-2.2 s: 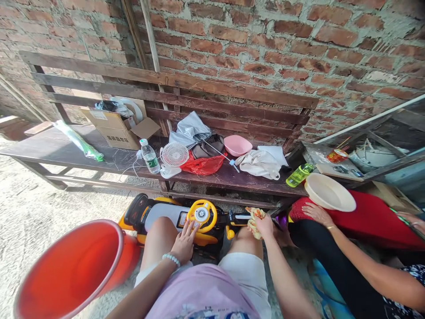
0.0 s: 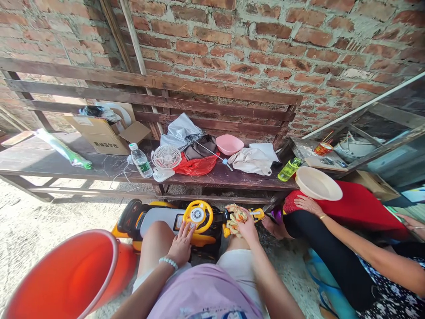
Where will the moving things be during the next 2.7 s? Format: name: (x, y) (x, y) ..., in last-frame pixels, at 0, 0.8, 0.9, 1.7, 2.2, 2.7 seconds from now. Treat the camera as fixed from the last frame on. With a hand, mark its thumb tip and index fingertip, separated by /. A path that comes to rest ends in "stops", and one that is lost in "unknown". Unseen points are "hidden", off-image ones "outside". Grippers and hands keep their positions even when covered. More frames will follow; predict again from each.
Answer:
yellow patterned cleaning cloth: (234, 219) (229, 213) (233, 213) (236, 206) (196, 211) (207, 230)
right hand: (237, 220)/(234, 211) (229, 208)/(229, 205) (235, 210)/(234, 205) (240, 207)/(238, 199) (204, 212)/(198, 206) (210, 238)/(207, 229)

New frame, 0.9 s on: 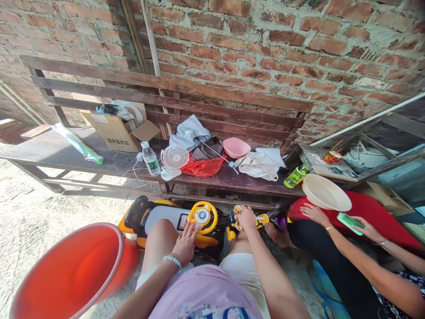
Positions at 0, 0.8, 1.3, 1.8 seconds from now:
yellow patterned cleaning cloth: (238, 216) (242, 210) (201, 211) (211, 231)
right hand: (239, 213)/(239, 209) (245, 211)/(243, 202) (209, 213)/(203, 207) (214, 239)/(211, 230)

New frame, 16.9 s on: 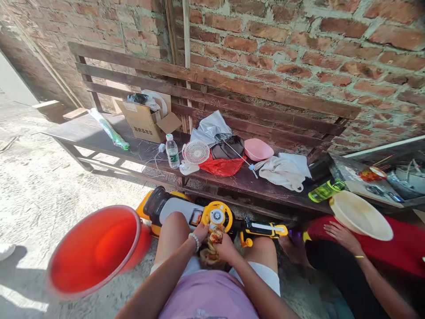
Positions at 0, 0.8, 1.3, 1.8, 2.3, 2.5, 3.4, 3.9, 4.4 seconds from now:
yellow patterned cleaning cloth: (212, 245) (211, 220) (216, 221) (247, 225) (264, 233) (261, 232) (261, 235) (246, 220) (245, 205)
right hand: (214, 241)/(211, 228) (215, 225)/(210, 221) (219, 232)/(212, 227) (248, 229)/(243, 216) (268, 233)/(262, 223) (264, 233)/(257, 222) (259, 224)/(262, 226) (250, 226)/(244, 220) (246, 207)/(246, 194)

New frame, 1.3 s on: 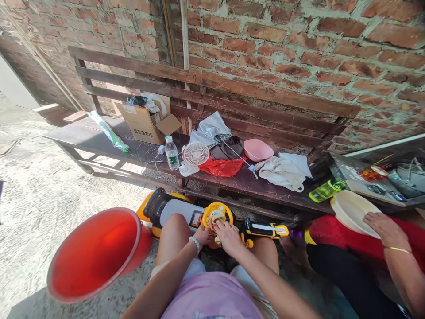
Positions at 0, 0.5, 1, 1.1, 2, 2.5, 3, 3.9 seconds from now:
yellow patterned cleaning cloth: (216, 222) (247, 226) (265, 234) (262, 233) (262, 236) (246, 221) (245, 205) (243, 232)
left hand: (210, 226)/(211, 225) (210, 225)/(210, 225) (209, 225)/(208, 223) (208, 226)/(205, 215) (212, 235)/(218, 220) (213, 235)/(218, 220) stops
right hand: (219, 234)/(212, 229) (248, 229)/(243, 217) (268, 233)/(262, 223) (264, 233)/(257, 223) (259, 225)/(262, 227) (250, 226)/(244, 221) (246, 207)/(246, 195) (232, 232)/(230, 226)

